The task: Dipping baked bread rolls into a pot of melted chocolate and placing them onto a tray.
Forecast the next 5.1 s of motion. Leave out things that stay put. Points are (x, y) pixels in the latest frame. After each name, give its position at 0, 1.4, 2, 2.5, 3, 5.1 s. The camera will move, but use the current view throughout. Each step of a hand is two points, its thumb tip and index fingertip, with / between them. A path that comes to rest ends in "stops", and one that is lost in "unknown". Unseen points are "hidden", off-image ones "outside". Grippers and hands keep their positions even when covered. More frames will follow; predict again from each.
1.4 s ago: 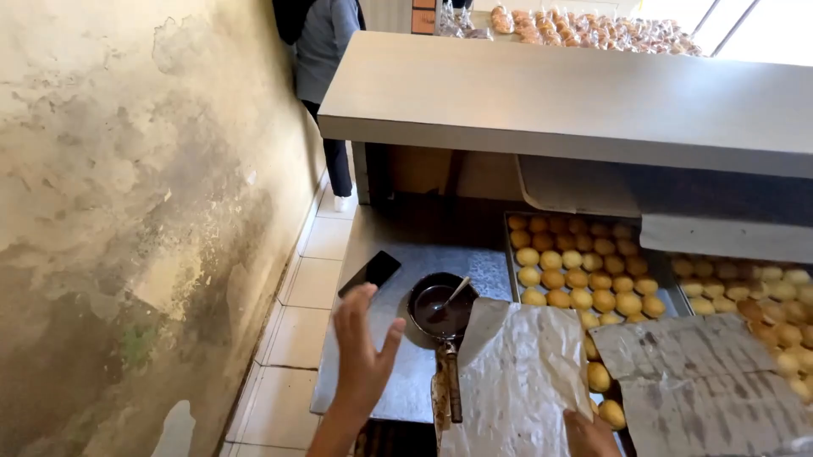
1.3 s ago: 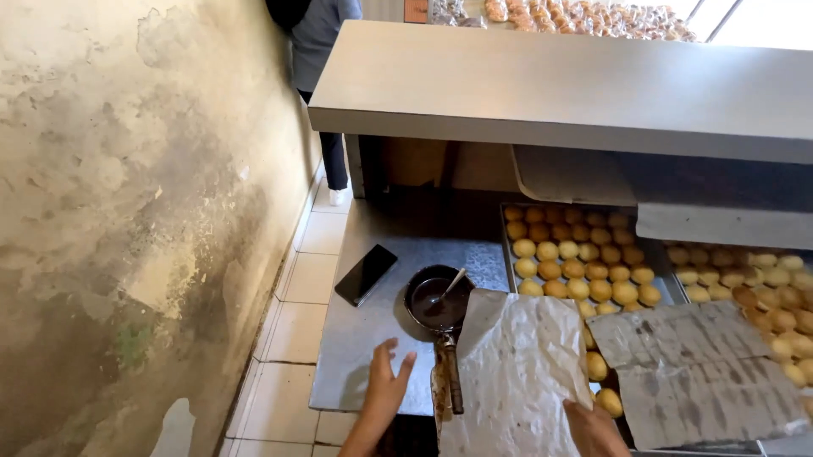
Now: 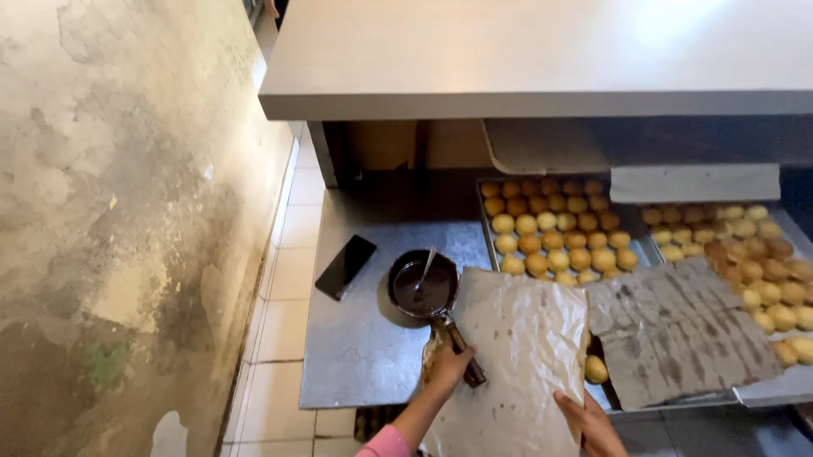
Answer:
saucepan of melted chocolate: (423, 284) (422, 254) (405, 224) (410, 222) (417, 228) (417, 228)
stack of glossy wax paper: (511, 362) (512, 366) (502, 348) (515, 339) (499, 338) (523, 327)
left hand: (473, 351)/(460, 343) (411, 310)/(404, 318) (398, 273)/(389, 279) (414, 286)/(404, 271) (408, 315)/(413, 308) (513, 456)/(502, 396)
right hand: (563, 399)/(559, 387) (569, 389)/(562, 388) (557, 380)/(550, 374) (579, 374)/(566, 373) (569, 339)/(569, 350) (549, 369)/(533, 361)

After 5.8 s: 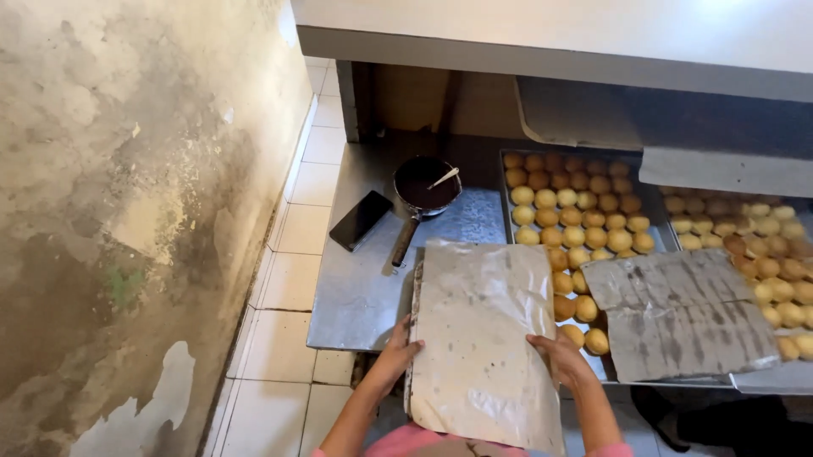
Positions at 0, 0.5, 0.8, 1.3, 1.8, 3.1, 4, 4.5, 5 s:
stack of glossy wax paper: (484, 340) (448, 322) (452, 315) (452, 310) (455, 303) stops
golden bread roll: hidden (529, 299) (529, 299) (529, 299) (530, 303) (543, 303) (515, 333) (499, 325) (626, 385)
left hand: (421, 341)/(412, 316) (389, 338)/(381, 312) (389, 328)/(386, 302) (400, 330)/(394, 303) (376, 319)/(372, 298) (371, 309)/(347, 288) (412, 296)/(395, 284) (470, 288)/(464, 272) (488, 267)/(484, 261)
right hand: (536, 337)/(536, 331) (500, 304)/(502, 294) (496, 298)/(510, 281) (521, 307)/(527, 291) (529, 314)/(544, 293) (528, 305)/(551, 297) (508, 335)/(516, 329) (488, 325)/(501, 321) (631, 388)/(622, 367)

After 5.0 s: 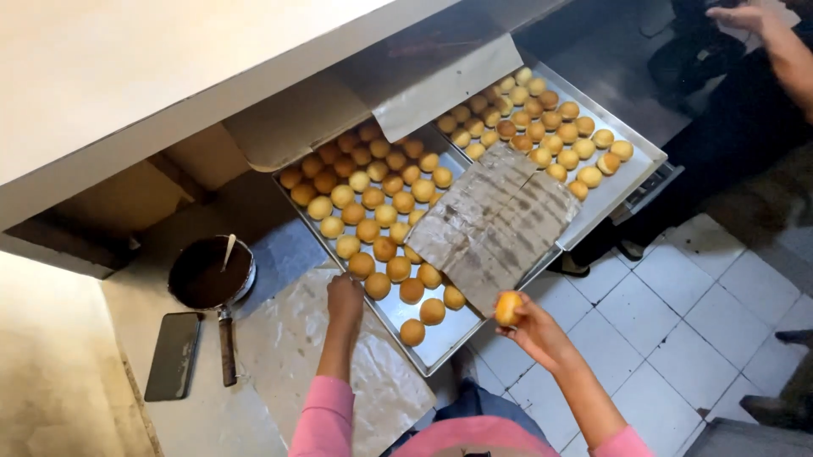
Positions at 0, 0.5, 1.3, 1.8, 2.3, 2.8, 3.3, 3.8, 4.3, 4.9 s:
stack of glossy wax paper: (333, 362) (333, 362) (333, 362) (333, 362) (333, 362) (333, 362) (333, 362) (344, 350) (349, 349) (331, 350)
grease-streaked paper sheet: (493, 226) (493, 226) (543, 165) (535, 149) (565, 78) outside outside hidden hidden hidden
metal tray of bread rolls: (387, 235) (406, 222) (445, 197) (463, 179) stops
golden bread roll: (508, 308) (571, 264) hidden hidden hidden hidden (653, 99) (517, 163) (414, 307) (421, 319)
left hand: (354, 282)/(348, 276) (349, 282)/(346, 282) (397, 250)/(385, 247) (380, 262)/(374, 256) (375, 267)/(371, 262) (377, 280)/(372, 273) (376, 291)/(373, 286) (324, 358)/(296, 355) (310, 394)/(277, 395) (257, 360)/(244, 361)
right hand: (512, 310)/(498, 293) (551, 237)/(554, 241) (539, 216)/(532, 204) (532, 186)/(517, 174) (568, 121)/(564, 117) (635, 19)/(641, 20) (632, 89)/(624, 95) (513, 138)/(497, 144) (392, 301)/(390, 303) (401, 306)/(400, 306)

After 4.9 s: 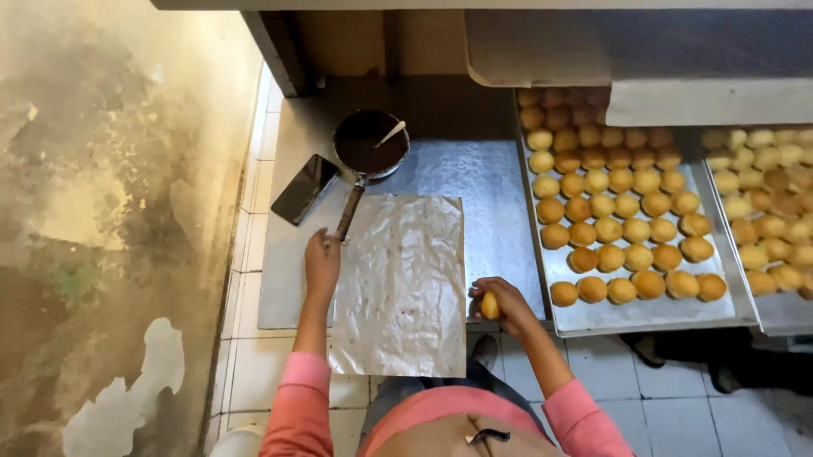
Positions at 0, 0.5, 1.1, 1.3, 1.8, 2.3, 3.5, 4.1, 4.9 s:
saucepan of melted chocolate: (371, 143) (395, 127) (511, 180) (514, 203) (512, 236) stops
golden bread roll: (489, 305) (550, 317) (592, 277) (583, 265) (554, 230) (506, 224) (513, 225) (521, 220) (395, 214)
left hand: (340, 239)/(329, 233) (389, 194)/(382, 200) (499, 253)/(484, 258) (507, 285)/(491, 285) (487, 322)/(476, 303) (427, 309)/(409, 281) (432, 302)/(411, 274) (411, 308)/(396, 278) (367, 314)/(359, 285)
right hand: (481, 282)/(477, 281) (556, 303)/(538, 301) (596, 265)/(571, 264) (592, 260)/(567, 252) (560, 233)/(548, 225) (493, 239)/(505, 217) (514, 226)/(522, 218) (532, 227)/(529, 221) (422, 213)/(421, 209)

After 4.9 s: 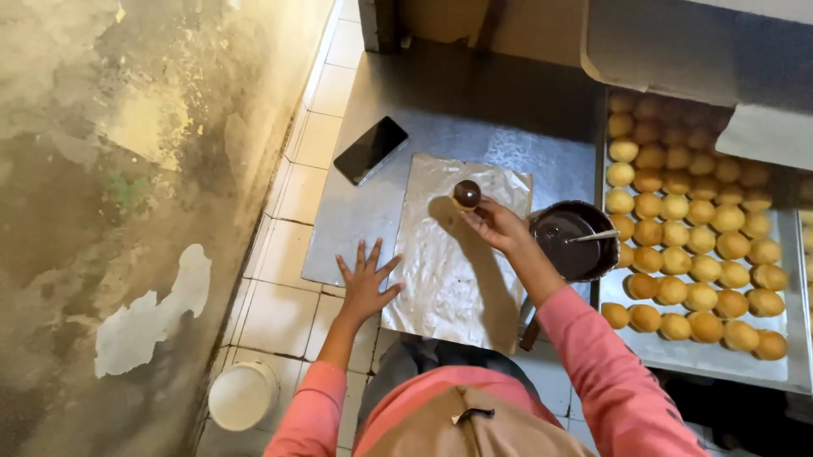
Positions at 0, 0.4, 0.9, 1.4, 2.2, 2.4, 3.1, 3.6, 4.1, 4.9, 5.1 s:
golden bread roll: (466, 194) (429, 193) stops
golden bread roll: (614, 315) (614, 315) (614, 315) (614, 315) (616, 328) (629, 297) (561, 240) (637, 219) (599, 229) (451, 194) (454, 196)
right hand: (481, 200)/(480, 196) (446, 192)/(446, 186) (459, 190)/(456, 182) (625, 301)/(623, 288) (605, 339)/(616, 328) (619, 300)/(630, 296) (549, 249)/(560, 241) (612, 224)/(625, 226) (599, 234)/(603, 230) (459, 196)/(462, 188) (465, 195)/(460, 188)

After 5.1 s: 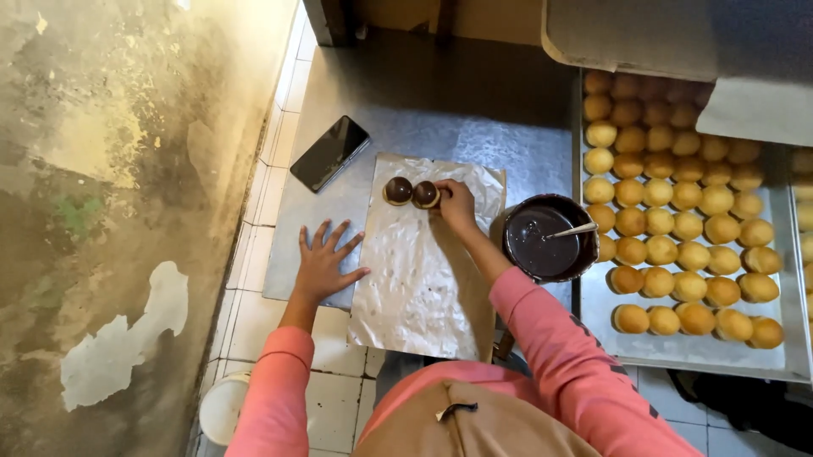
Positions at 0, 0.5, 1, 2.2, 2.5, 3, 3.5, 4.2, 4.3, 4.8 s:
golden bread roll: (630, 319) (630, 319) (630, 319) (657, 267) (558, 220) (532, 231) (578, 220) (522, 193) (488, 192) (448, 196)
left hand: (370, 271)/(366, 234) (370, 273)/(365, 235) (357, 267)/(348, 232) (322, 233)/(314, 197) (308, 261)/(293, 238) (310, 263)/(303, 245) (307, 263)/(301, 246) (307, 266)/(298, 250) (312, 268)/(299, 251) (314, 267)/(301, 251)
right hand: (441, 191)/(435, 184) (463, 203)/(464, 182) (597, 264)/(610, 252) (680, 263)/(655, 247) (553, 228)/(566, 201) (526, 242)/(538, 220) (584, 221)/(592, 216) (533, 201)/(526, 200) (503, 197)/(496, 197) (459, 199)/(466, 196)

